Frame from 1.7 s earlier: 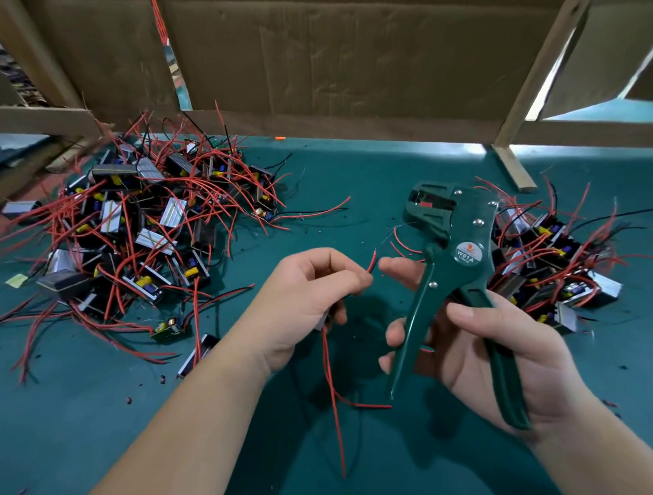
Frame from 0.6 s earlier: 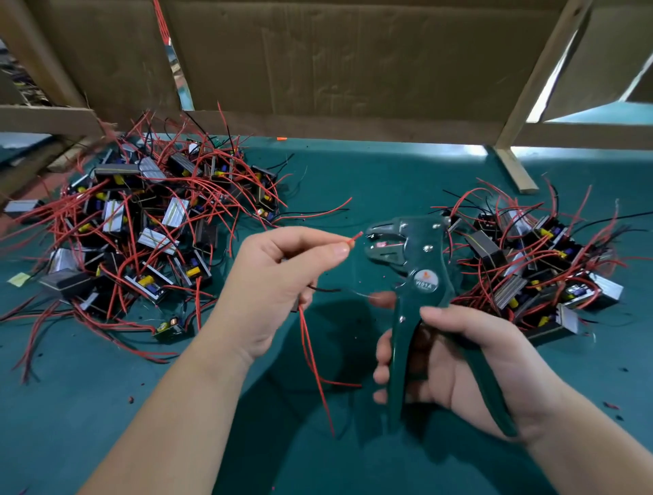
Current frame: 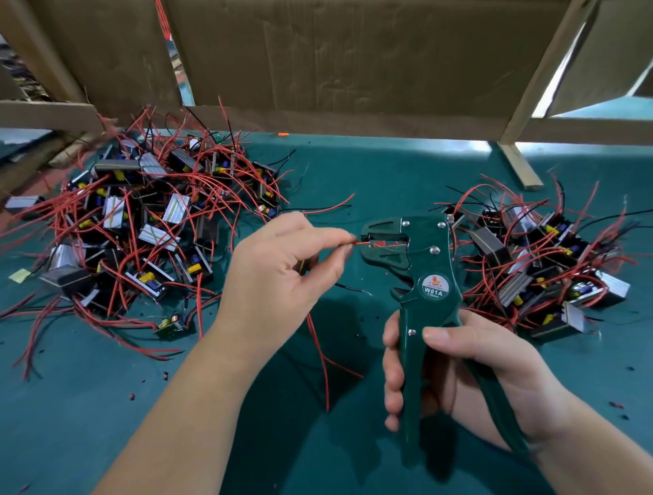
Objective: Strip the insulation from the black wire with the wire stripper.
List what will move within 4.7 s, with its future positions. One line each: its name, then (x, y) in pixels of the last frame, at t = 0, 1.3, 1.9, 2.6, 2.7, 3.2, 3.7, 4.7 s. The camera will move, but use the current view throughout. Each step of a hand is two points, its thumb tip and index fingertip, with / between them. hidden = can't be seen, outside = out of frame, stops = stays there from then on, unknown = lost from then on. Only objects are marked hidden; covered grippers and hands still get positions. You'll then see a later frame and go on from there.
green wire stripper: (431, 298) (465, 279) (419, 302) (422, 312) (421, 313) (421, 311) (425, 309) (430, 285)
small module with red and black wires: (303, 267) (310, 266) (305, 268) (297, 270) (295, 270) (300, 272) (303, 274) (322, 250)
left hand: (343, 242)/(351, 234) (358, 267)/(333, 261) (348, 260)/(351, 267) (344, 279)/(346, 283) (344, 278)/(344, 281) (345, 278)/(343, 279) (345, 278)/(340, 284) (342, 257)/(323, 238)
right hand: (424, 345)/(378, 342) (465, 292)/(417, 291) (430, 347)/(375, 348) (430, 358)/(378, 366) (431, 359)/(380, 367) (432, 347)/(382, 364) (430, 340)/(389, 366) (457, 336)/(370, 318)

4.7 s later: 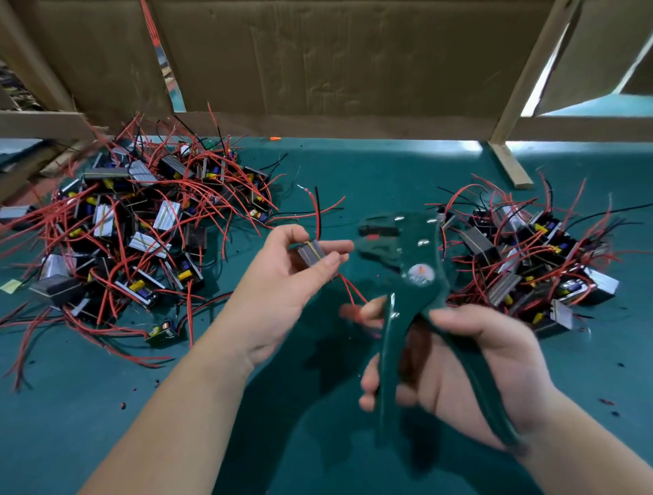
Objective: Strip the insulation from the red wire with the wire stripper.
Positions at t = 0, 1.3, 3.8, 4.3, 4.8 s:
green wire stripper: (414, 287) (480, 264) hidden (409, 292) (418, 288)
left hand: (332, 260)/(312, 242) (246, 238)/(213, 201) (323, 253)/(327, 262) (348, 241)/(343, 245) (325, 240)/(343, 243)
right hand: (440, 337)/(357, 320) (445, 314)/(450, 262) unknown

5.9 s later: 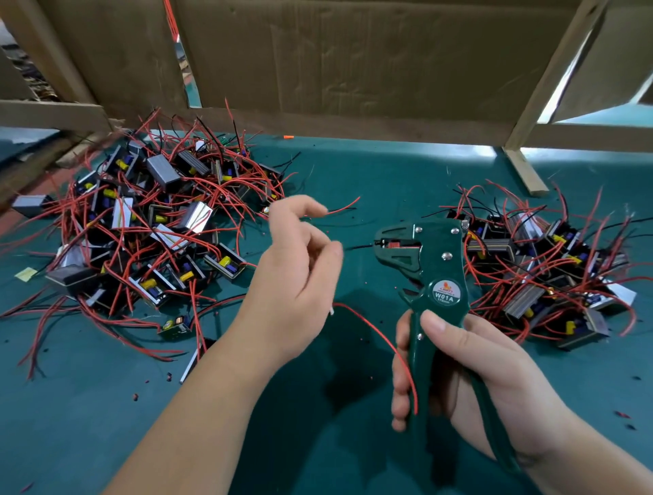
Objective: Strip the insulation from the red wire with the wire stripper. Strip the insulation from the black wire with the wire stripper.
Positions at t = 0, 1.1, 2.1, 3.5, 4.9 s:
green wire stripper: (441, 304) (433, 307) (469, 282) (478, 275) (481, 274)
small module with red and black wires: (328, 306) (307, 268) (329, 281) (542, 216) (542, 216)
small module with red and black wires: hidden hidden hidden (304, 215) (309, 259)
left hand: (335, 243)/(332, 217) (355, 248)/(362, 249) (352, 269)/(350, 240) (326, 228)/(312, 228) (375, 288)/(339, 263)
right hand: (426, 334)/(394, 349) (425, 347)/(396, 341) (467, 316)/(404, 300) (462, 337)/(426, 248) (500, 305)/(405, 266)

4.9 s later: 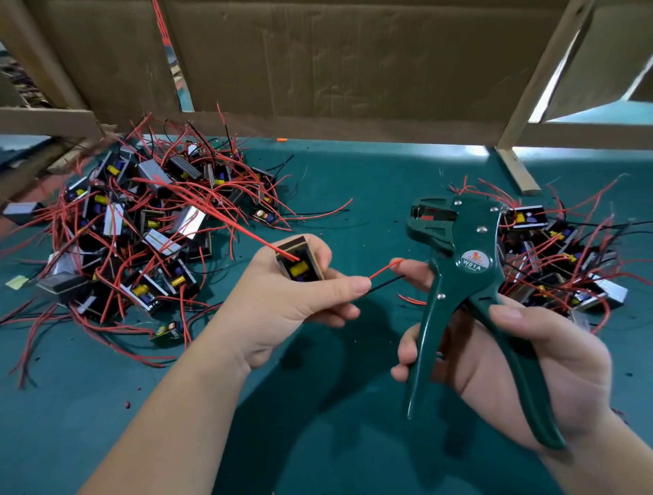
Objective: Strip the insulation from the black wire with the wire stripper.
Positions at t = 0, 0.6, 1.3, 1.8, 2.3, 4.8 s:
green wire stripper: (468, 275) (459, 284) (423, 301) (440, 302) (438, 304) (430, 311)
small module with red and black wires: (299, 262) (294, 251) (283, 248) (292, 253) (291, 256) (267, 242)
left hand: (365, 290)/(329, 265) (346, 242)/(346, 242) (345, 233)/(347, 237) (348, 251)/(350, 254) (344, 252)/(347, 256) (322, 261)/(297, 252)
right hand: (486, 306)/(394, 268) (464, 345)/(376, 285) (387, 352)/(383, 320) (432, 349)/(383, 329) (423, 352)/(383, 333) (418, 361)/(379, 350)

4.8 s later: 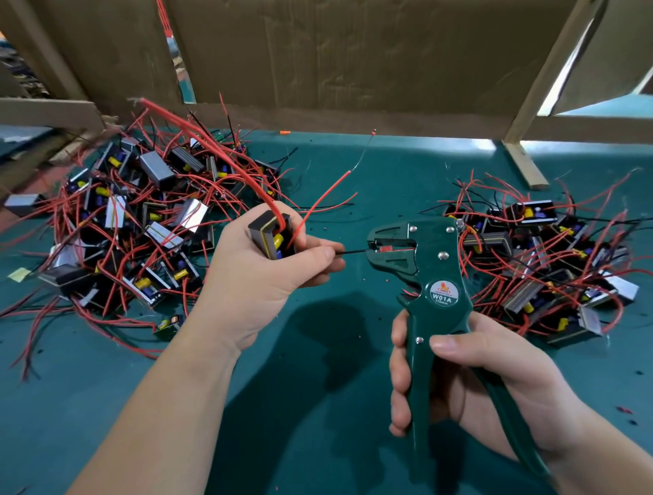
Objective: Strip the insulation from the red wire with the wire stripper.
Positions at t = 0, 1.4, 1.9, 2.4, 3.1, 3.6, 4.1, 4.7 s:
green wire stripper: (440, 306) (460, 280) (537, 248) (505, 261) (468, 275) (475, 271) (483, 267) (450, 280)
small module with red and black wires: (271, 235) (381, 287) (459, 267) (558, 241) stops
small module with red and black wires: hidden hidden hidden hidden (339, 272) (379, 283) (415, 268) (395, 282)
left hand: (326, 255)/(302, 246) (375, 346)/(408, 262) (293, 272)/(266, 212) (236, 236)/(199, 214) (319, 257)/(322, 182) (373, 267)/(350, 185) (307, 259)/(305, 178) (387, 264)/(395, 257)
right hand: (427, 358)/(386, 346) (467, 294)/(382, 278) (499, 279)/(485, 229) (478, 320)/(448, 261) (479, 329)/(398, 271) unknown

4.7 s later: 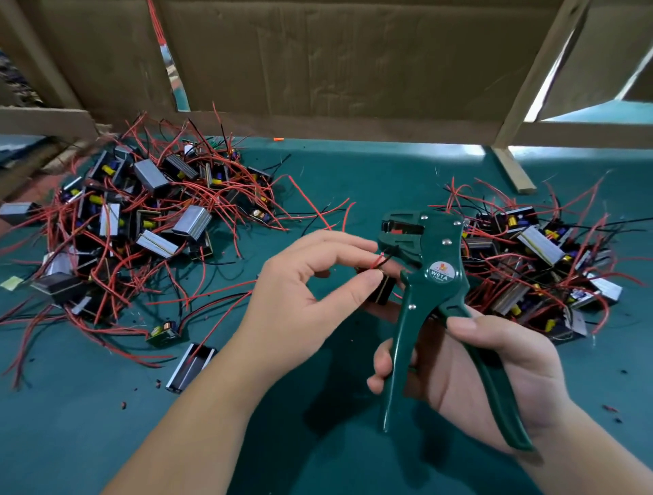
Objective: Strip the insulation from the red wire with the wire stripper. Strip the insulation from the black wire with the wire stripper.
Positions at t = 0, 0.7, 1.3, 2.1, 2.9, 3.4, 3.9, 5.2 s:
green wire stripper: (436, 284) (423, 297) (434, 312) (430, 316) (427, 300) (420, 315) (421, 317) (417, 300)
small module with red and black wires: (384, 287) (318, 288) (306, 281) (289, 271) (296, 271) hidden hidden (361, 277)
left hand: (376, 269)/(383, 262) (330, 242)/(353, 243) (350, 259)/(357, 265) (348, 265)/(351, 258) (341, 250)/(345, 256) (340, 248)/(347, 254) (342, 252)/(346, 258) (311, 204)/(335, 207)
right hand: (444, 329)/(376, 276) (429, 344)/(357, 310) (418, 350)/(374, 331) (412, 359)/(388, 353) (440, 327)/(377, 328) (398, 359)/(364, 348) (392, 347)/(363, 358) (406, 365)/(363, 306)

